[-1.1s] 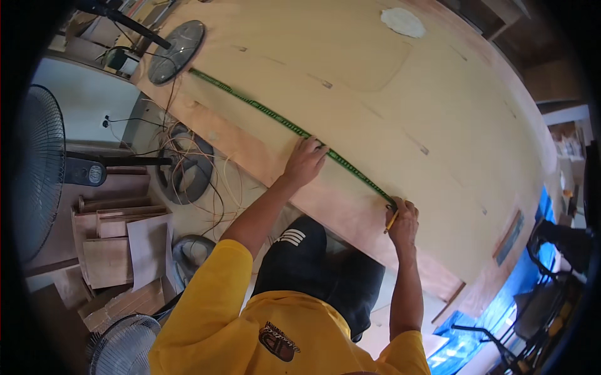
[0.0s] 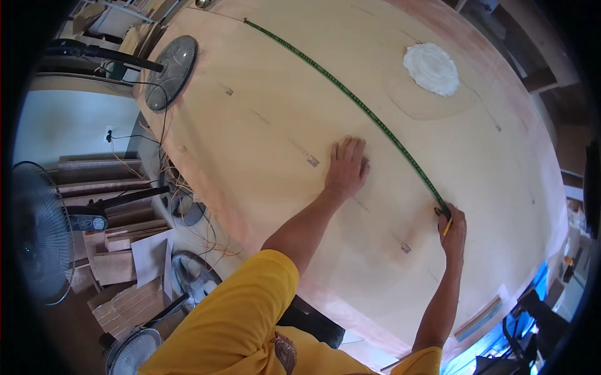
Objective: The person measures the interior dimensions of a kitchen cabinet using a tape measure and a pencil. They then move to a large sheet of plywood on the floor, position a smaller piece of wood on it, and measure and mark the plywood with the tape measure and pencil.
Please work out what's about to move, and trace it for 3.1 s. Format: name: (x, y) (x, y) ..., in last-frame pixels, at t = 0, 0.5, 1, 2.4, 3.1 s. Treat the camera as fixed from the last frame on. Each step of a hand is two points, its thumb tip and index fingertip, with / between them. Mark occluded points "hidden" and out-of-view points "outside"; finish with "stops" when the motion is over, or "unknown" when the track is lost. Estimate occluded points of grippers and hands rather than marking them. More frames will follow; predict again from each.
tape measure with green blade: (445, 212) (462, 196) (478, 175) (475, 186) (495, 218)
yellow pencil: (447, 227) (462, 212) (479, 188) (455, 196) (464, 218)
left hand: (367, 165)/(362, 142) (371, 166)/(365, 144) (369, 162)/(363, 141) (400, 129)/(401, 106) (399, 128)/(400, 105)
right hand: (444, 216)/(448, 203) (461, 200)/(463, 187) (476, 182)/(479, 169) (457, 163)/(464, 153) (476, 206)/(480, 197)

